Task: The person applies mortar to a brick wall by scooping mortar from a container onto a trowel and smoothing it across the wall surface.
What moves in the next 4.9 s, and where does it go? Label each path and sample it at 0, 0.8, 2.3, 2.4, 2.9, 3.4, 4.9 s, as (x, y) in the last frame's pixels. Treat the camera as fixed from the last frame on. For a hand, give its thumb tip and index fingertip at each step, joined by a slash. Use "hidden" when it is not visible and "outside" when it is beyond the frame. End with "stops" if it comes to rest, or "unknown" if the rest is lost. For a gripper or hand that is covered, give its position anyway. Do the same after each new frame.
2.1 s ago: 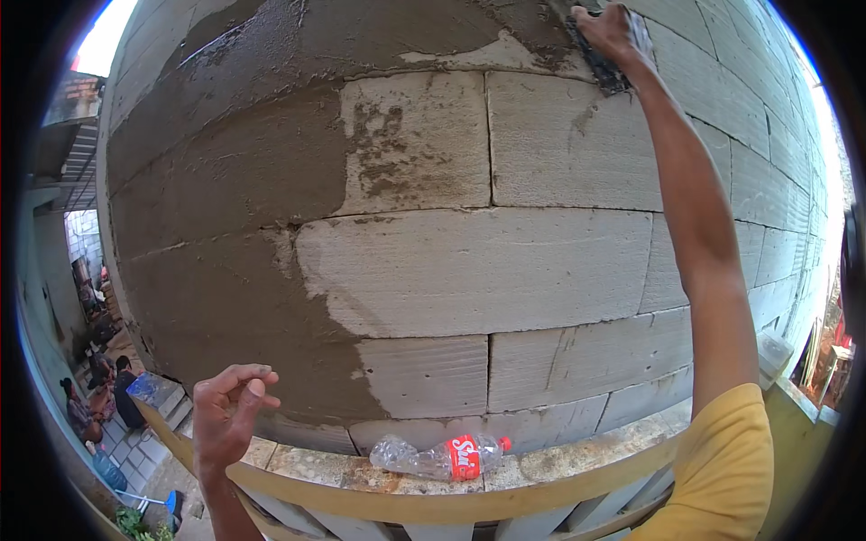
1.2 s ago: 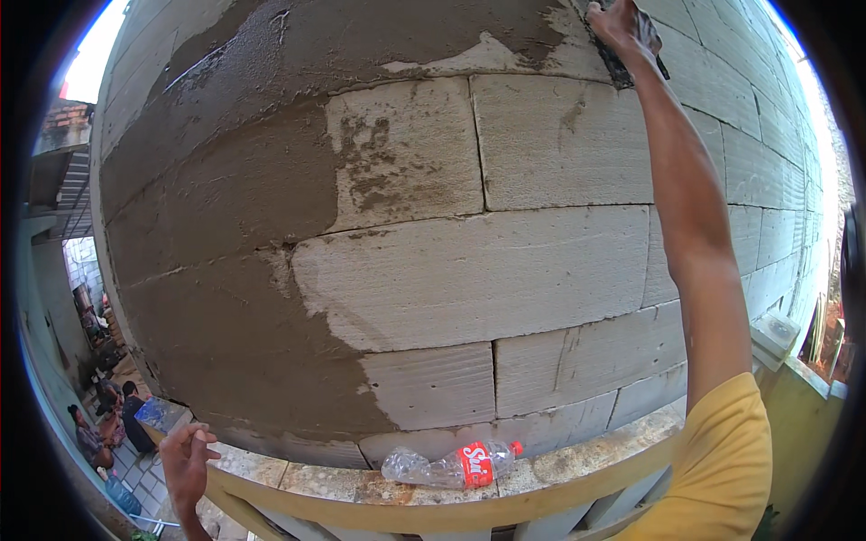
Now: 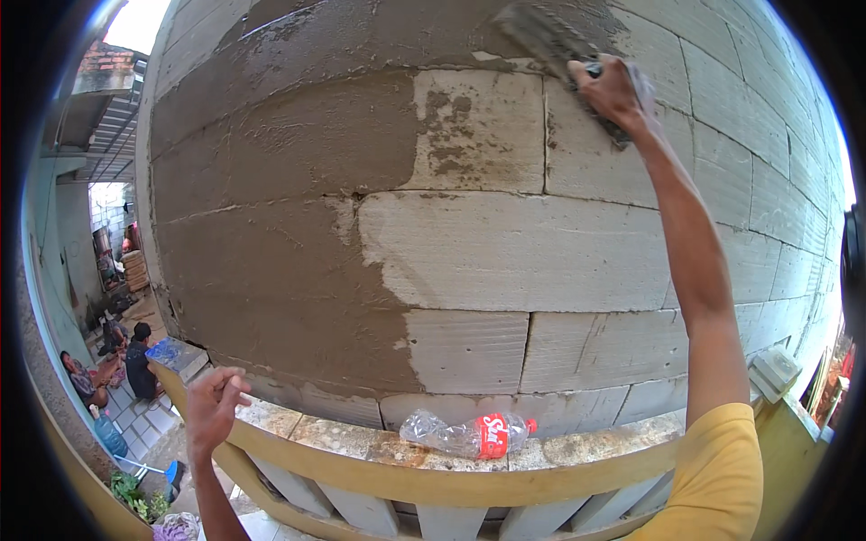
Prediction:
rectangular metal plastering trowel: (575, 70) (412, 32) (571, 70) (616, 74) (563, 130) (399, 403) outside
left hand: (236, 377)/(241, 372) (261, 313)/(272, 307) (255, 363)/(264, 360) (190, 382)/(196, 381) (221, 381)/(230, 388) (436, 480)/(446, 465) outside
right hand: (576, 63)/(601, 83) (399, 11)/(420, 12) (567, 55)/(591, 60) (613, 69)/(638, 87) (564, 122)/(589, 141) (425, 415)/(458, 402) outside

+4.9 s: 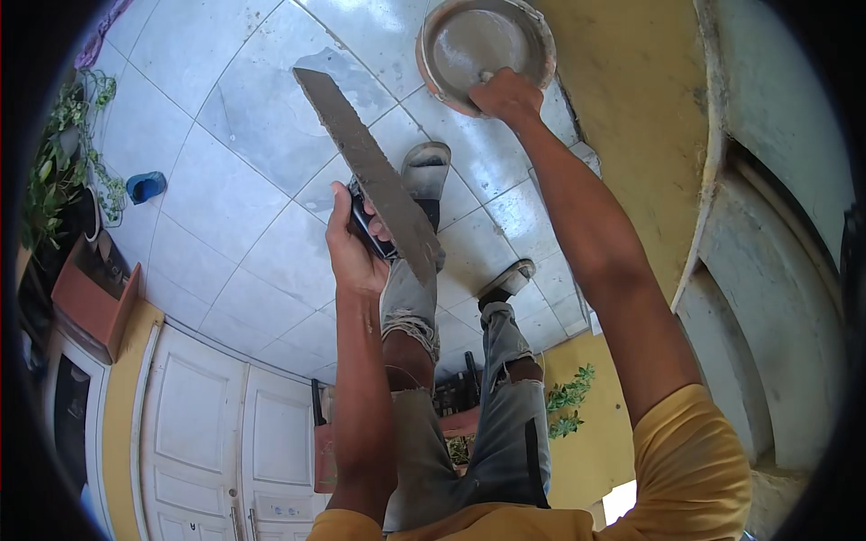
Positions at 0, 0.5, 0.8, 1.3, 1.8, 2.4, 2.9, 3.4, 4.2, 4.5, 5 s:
rectangular metal plastering trowel: (372, 176) (426, 94) (486, 80) (509, 92) (520, 103) (453, 83) (485, 153) hidden hidden hidden hidden
small wooden-handled scoop trowel: (484, 74) (513, 81) (561, 116) (603, 148) (620, 102) (564, 72) (554, 89) stops
left hand: (333, 178)/(367, 197) (402, 86)/(435, 82) (470, 80)/(497, 74) (502, 99)/(527, 88) (496, 118)/(521, 104) (441, 103)/(462, 87) (476, 195)/(492, 171) unknown
right hand: (486, 87)/(500, 83) (522, 120)/(530, 117) (544, 183)/(561, 171) (572, 229)/(591, 195) (609, 176)/(627, 143) (582, 128)/(581, 92) (588, 222)/(593, 193) outside unknown

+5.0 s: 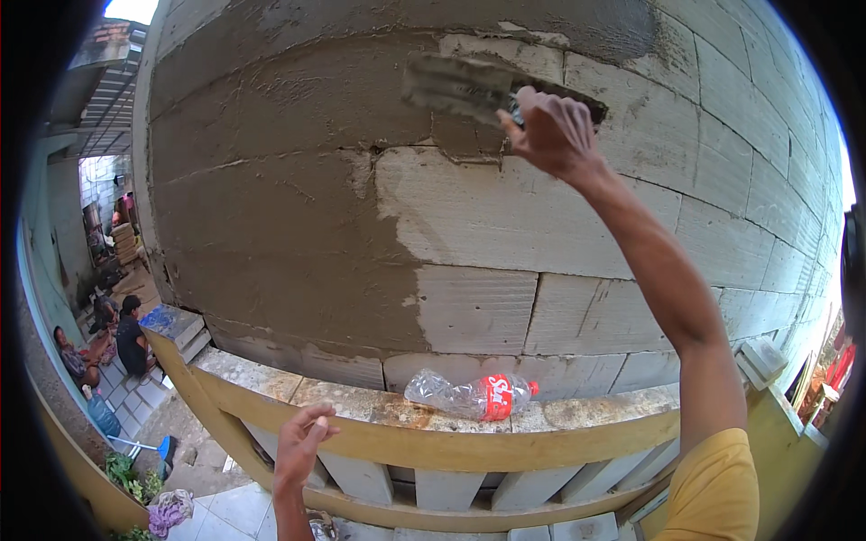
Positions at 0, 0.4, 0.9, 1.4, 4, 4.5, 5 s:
rectangular metal plastering trowel: (503, 95) (550, 29) (623, 88) hidden (544, 116) (443, 122) (576, 23)
clear plastic bottle with red label: (474, 395) (474, 395) (474, 395) (474, 395) (239, 356) stops
left hand: (332, 410)/(338, 398) (319, 391)/(324, 376) (243, 448)/(246, 439) (291, 407)/(296, 397) (217, 368)/(230, 328) (224, 363)/(220, 319) (203, 428)/(185, 394)
right hand: (513, 102)/(537, 105) (539, 30)/(562, 34) (598, 42)/(622, 53) (527, 73)/(553, 68) (530, 109)/(551, 104) (452, 132)/(476, 132) (553, 11)/(580, 15)

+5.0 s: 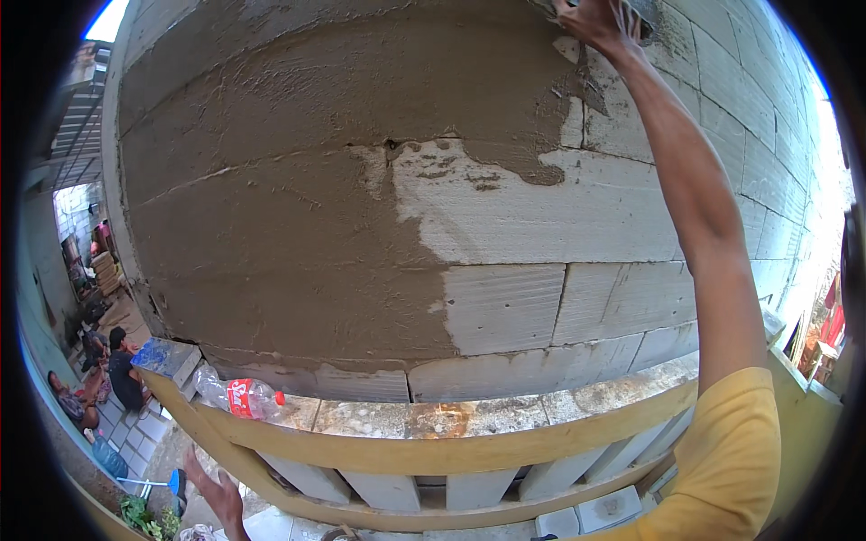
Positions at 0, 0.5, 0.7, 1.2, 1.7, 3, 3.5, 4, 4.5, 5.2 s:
rectangular metal plastering trowel: (579, 11) (638, 45) (531, 74) (631, 47) (636, 30) (513, 8) (624, 27) outside (497, 12) (396, 77)
left hand: (217, 477)/(190, 445) (239, 500)/(208, 484) (241, 483)/(209, 463) (251, 489)/(219, 469) (254, 492)/(221, 470) (223, 463)/(195, 442) (235, 441)/(215, 418) (164, 457)/(146, 435) (214, 349)/(197, 318) (162, 404)/(144, 377)
right hand: outside/(582, 2) (609, 25)/(627, 36) (543, 75)/(574, 85) (609, 19)/(618, 21) outside outside (615, 16)/(628, 38) outside outside (404, 72)/(431, 76)

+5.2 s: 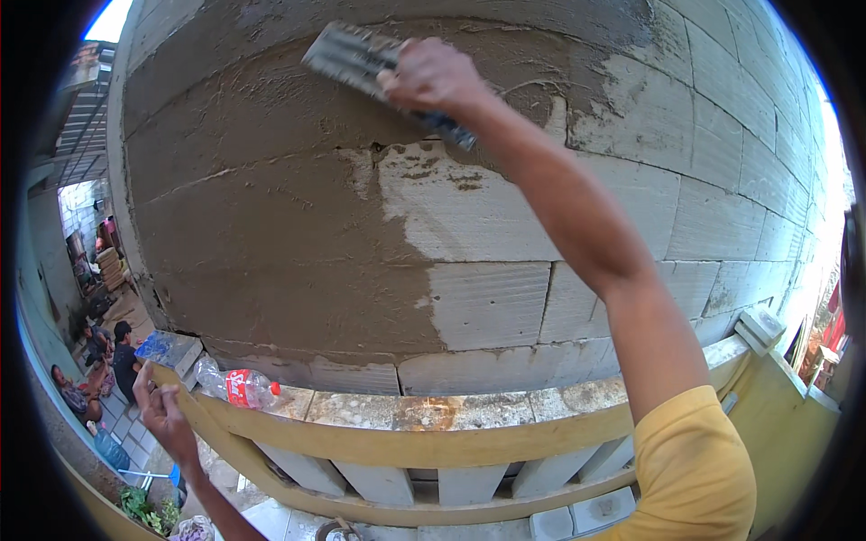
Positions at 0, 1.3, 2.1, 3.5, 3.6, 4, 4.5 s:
rectangular metal plastering trowel: (388, 81) (682, 230) outside outside outside outside outside
small wooden-handled scoop trowel: hidden hidden (327, 520) outside outside (338, 538) (325, 539)
left hand: (165, 387)/(149, 361) (263, 506)/(266, 508) outside outside outside outside outside
right hand: (395, 77)/(422, 79) (682, 226)/(687, 242) outside outside outside outside outside

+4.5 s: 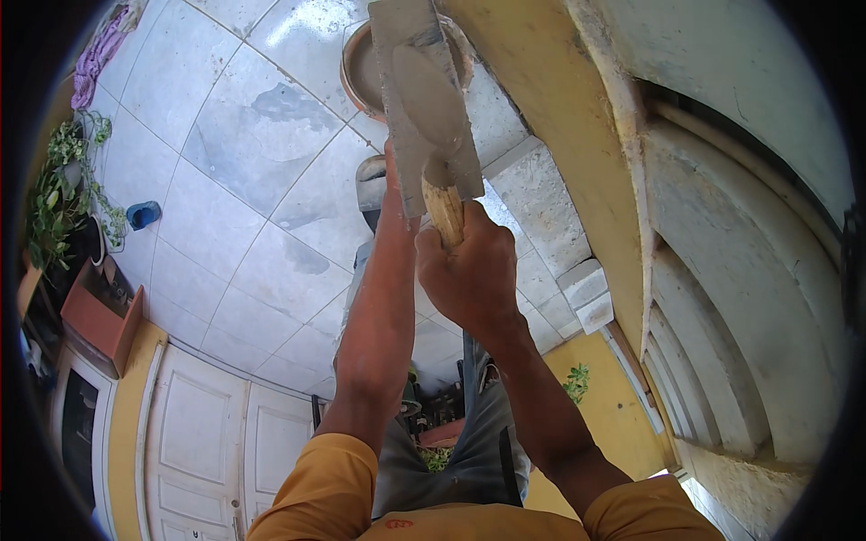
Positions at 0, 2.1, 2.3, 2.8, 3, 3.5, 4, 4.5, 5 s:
small wooden-handled scoop trowel: (436, 149) (599, 448) stops

